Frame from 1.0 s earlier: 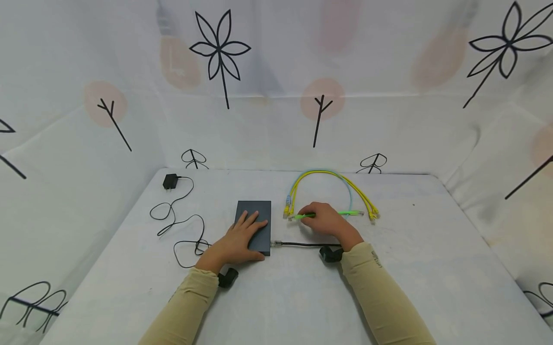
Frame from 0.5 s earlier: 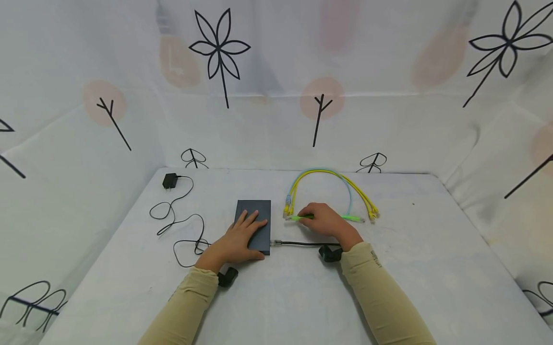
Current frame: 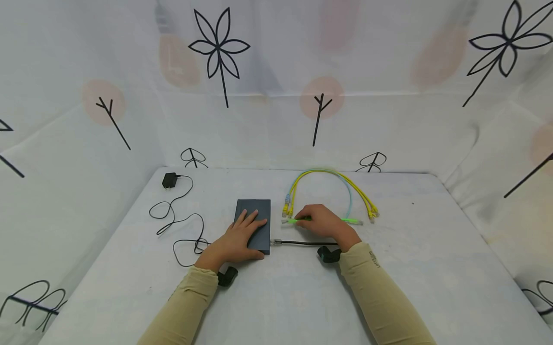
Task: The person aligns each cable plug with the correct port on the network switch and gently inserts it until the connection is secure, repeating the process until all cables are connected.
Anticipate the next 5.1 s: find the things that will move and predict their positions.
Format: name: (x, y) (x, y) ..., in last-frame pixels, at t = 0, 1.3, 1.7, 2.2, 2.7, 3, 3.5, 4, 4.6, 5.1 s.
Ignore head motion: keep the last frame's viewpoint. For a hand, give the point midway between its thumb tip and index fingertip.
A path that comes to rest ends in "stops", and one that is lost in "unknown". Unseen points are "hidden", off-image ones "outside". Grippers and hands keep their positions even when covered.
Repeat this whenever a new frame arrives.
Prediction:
green ethernet cable: (345, 220) (317, 233) (317, 235) (315, 236) stops
right hand: (304, 224) (297, 234) (295, 237) (293, 238) (292, 239) stops

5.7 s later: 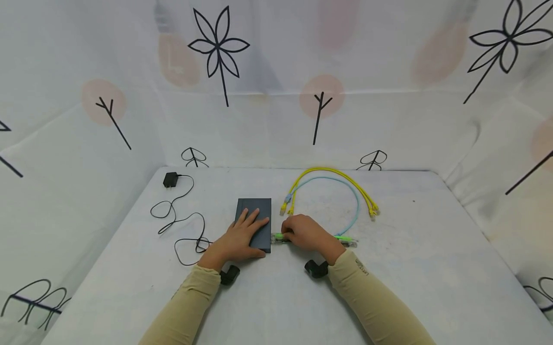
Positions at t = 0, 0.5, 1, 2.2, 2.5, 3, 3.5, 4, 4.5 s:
right hand: (290, 238) (289, 237) (289, 237) (298, 232) (303, 227) (317, 221) (334, 223) (347, 230) (350, 235)

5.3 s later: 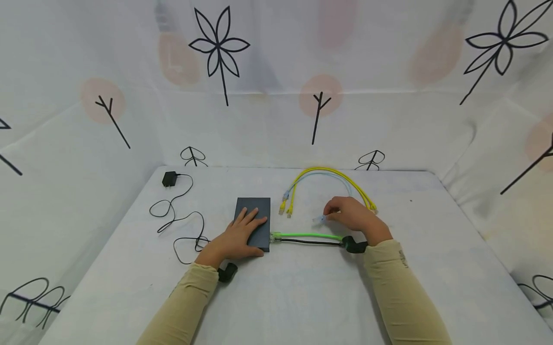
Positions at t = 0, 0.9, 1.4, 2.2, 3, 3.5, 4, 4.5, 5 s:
light blue ethernet cable: (339, 176) (335, 183) (336, 187) (335, 189) stops
right hand: (334, 218) (311, 219) (307, 219) (300, 226) (293, 230) stops

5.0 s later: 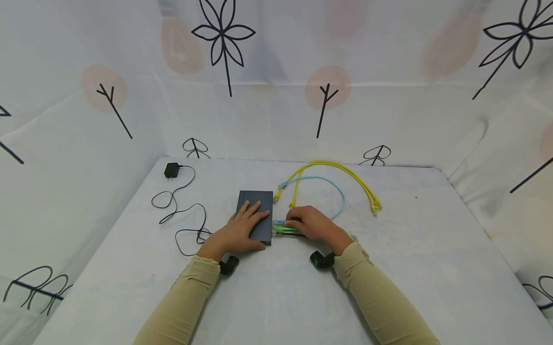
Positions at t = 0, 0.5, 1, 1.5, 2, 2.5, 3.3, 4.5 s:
light blue ethernet cable: (337, 187) (340, 187) (338, 187) (339, 190) (337, 191) (331, 192) (333, 194) (363, 211)
right hand: (293, 227) (292, 227) (292, 227) (293, 229) (292, 228) (292, 227) (290, 228) (336, 217)

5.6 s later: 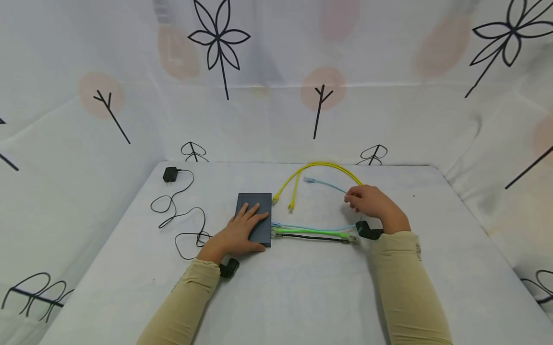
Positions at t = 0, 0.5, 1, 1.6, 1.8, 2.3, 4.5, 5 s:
yellow ethernet cable: (324, 164) (324, 164) (324, 164) (325, 164) (325, 164) (324, 164) (345, 175) (349, 178)
right hand: (354, 201) (372, 194) (381, 202) (382, 208) (378, 210) (374, 206) (332, 193) (324, 197)

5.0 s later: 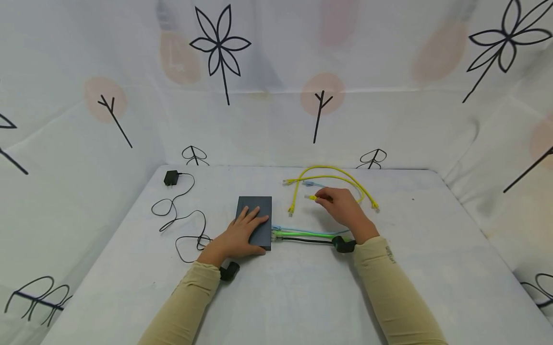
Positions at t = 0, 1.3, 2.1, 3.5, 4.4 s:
yellow ethernet cable: (348, 181) (349, 184) (348, 190) (347, 193) (345, 195)
right hand: (323, 200) (318, 211) (307, 219) (298, 224) (292, 227)

